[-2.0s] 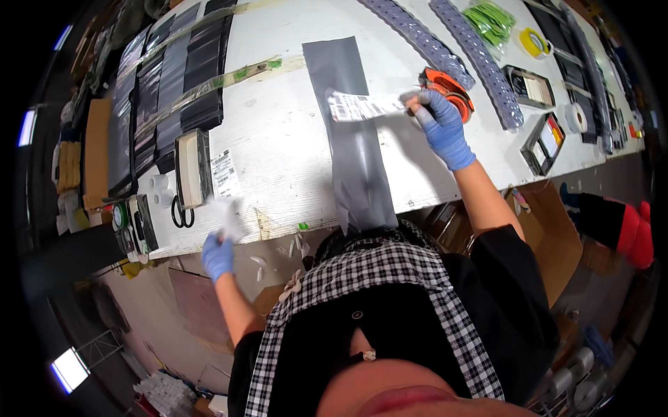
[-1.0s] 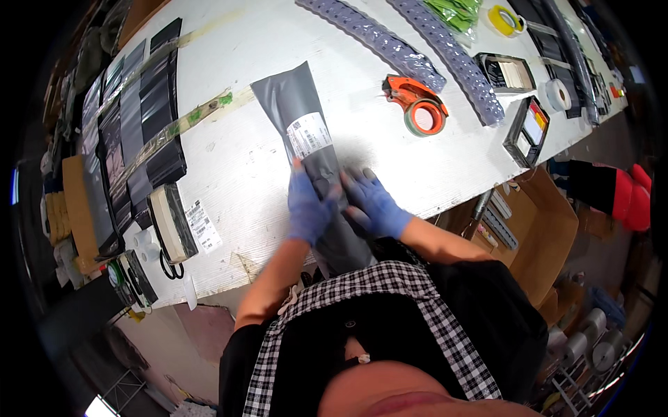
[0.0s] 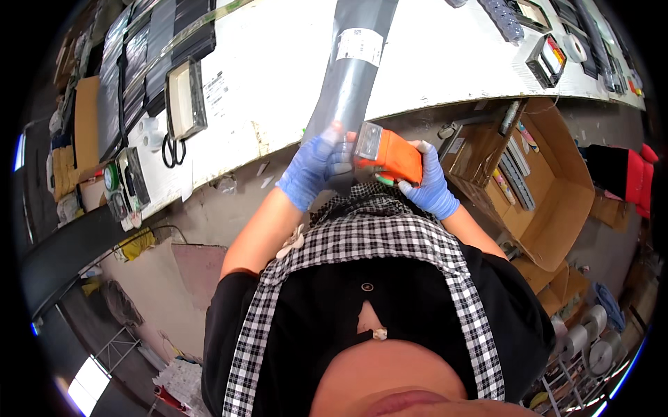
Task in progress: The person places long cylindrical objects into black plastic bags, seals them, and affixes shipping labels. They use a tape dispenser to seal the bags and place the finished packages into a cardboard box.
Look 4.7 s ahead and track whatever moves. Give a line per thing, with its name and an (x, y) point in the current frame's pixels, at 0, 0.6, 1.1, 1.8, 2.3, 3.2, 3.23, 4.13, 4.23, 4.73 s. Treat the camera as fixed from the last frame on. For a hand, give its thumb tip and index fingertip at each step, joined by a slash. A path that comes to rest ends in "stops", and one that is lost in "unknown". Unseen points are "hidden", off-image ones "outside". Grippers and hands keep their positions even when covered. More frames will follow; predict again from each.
gray plastic mailer bag: (350, 78) (351, 83) (341, 85) (311, 80) (294, 83) (296, 88) (300, 80) hidden hidden hidden
white shipping label: (359, 47) (360, 48) hidden hidden (300, 40) (297, 29) (303, 25) hidden hidden hidden
orange tape dispenser: (390, 155) (404, 170) (368, 163) (370, 179) (381, 169) (388, 60) stops
left hand: (340, 131)/(358, 142) (315, 136)/(292, 119) (305, 171)/(336, 153) (291, 159)/(278, 145) (267, 152)/(290, 156) (298, 173)/(307, 179) (301, 172)/(308, 181) (331, 140)/(346, 150) (319, 147)/(333, 154) (284, 172)/(286, 165)
right hand: (401, 177)/(410, 146) (415, 182)/(420, 160) (372, 182)/(382, 149) (384, 197)/(368, 172) (390, 167)/(382, 157) (296, 123)/(284, 124) (294, 117)/(283, 115) (468, 179)/(466, 174) (430, 172)/(428, 164) (392, 147)/(390, 140)

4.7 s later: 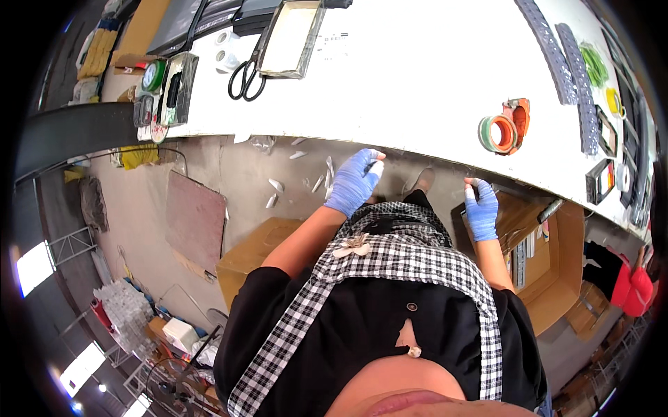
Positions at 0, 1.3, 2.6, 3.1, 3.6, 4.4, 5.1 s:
rolled gray perforated mat: (547, 47) (546, 34) (493, 30) (495, 39) (551, 110) (488, 152) (463, 111)
gray plastic mailer bag: hidden hidden hidden outside outside (426, 8) outside
left hand: (379, 164)/(381, 158) (509, 149)/(513, 130) (251, 18)/(252, 5) outside unknown
right hand: (468, 187)/(469, 181) (550, 83)/(558, 72) (480, 63)/(501, 53) (489, 75)/(508, 54) (556, 168)/(548, 134) (511, 222)/(506, 173) (475, 120)/(468, 103)

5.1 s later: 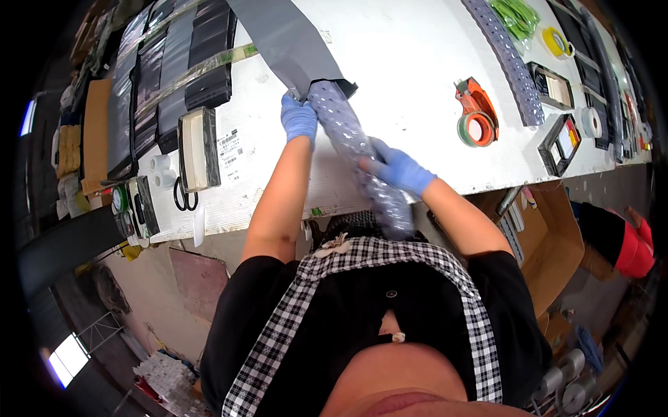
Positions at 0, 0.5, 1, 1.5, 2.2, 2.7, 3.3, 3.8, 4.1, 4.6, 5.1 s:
rolled gray perforated mat: (357, 156) (357, 166) (369, 170) (369, 170) (369, 170) (369, 170) (369, 170) (355, 164) (356, 153) hidden hidden
gray plastic mailer bag: (287, 42) (332, 45) (346, 45) (346, 45) (346, 45) (346, 45) (346, 45) (332, 40) (329, 46) (327, 38) (331, 47)
small white card: hidden hidden hidden hidden hidden (540, 141) (429, 155) hidden hidden hidden hidden
left hand: (310, 101)/(294, 89) (329, 155)/(315, 132) unknown
right hand: (370, 163)/(366, 141) (385, 164)/(390, 160) unknown

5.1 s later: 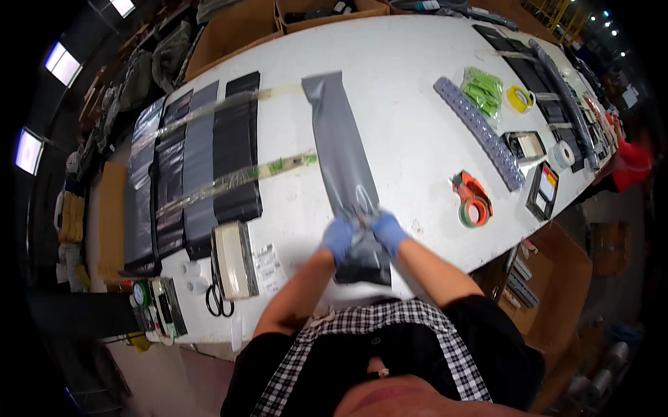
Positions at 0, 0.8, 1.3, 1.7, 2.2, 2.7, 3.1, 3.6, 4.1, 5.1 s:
gray plastic mailer bag: (344, 167) (369, 186) (384, 211) (380, 205) (378, 209) (374, 204) (372, 199) (388, 253) stops
left hand: (359, 222)/(352, 225) (370, 284)/(367, 285) (378, 295)/(377, 292) (374, 295)/(376, 290) (375, 296)/(375, 291) (350, 254)/(353, 241) (361, 232)/(366, 229) (374, 291)/(372, 289) (369, 260)/(365, 263) (376, 316)/(369, 311)
right hand: (362, 218)/(363, 217) (410, 270)/(414, 272) (414, 292)/(413, 287) (381, 294)/(378, 281) (434, 272)/(429, 275) (451, 249)/(452, 240) (402, 222)/(396, 218) (412, 294)/(410, 281) (412, 248)/(411, 249) (426, 302)/(431, 298)

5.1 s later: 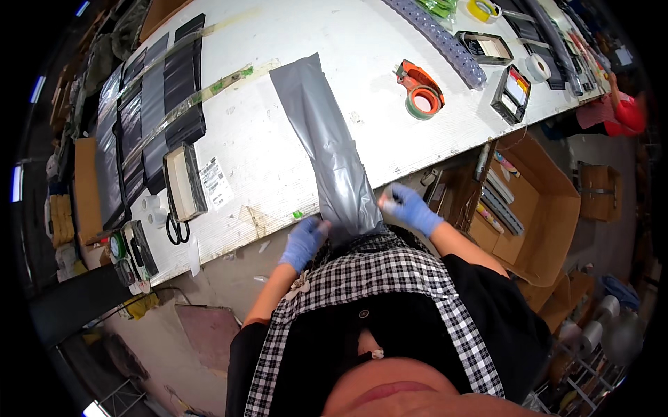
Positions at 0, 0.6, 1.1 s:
left hand: (327, 221)/(321, 218) (315, 222)/(304, 214) (273, 181)/(265, 169)
right hand: (377, 202)/(385, 199) (381, 202)/(384, 184) (335, 182)/(335, 147)

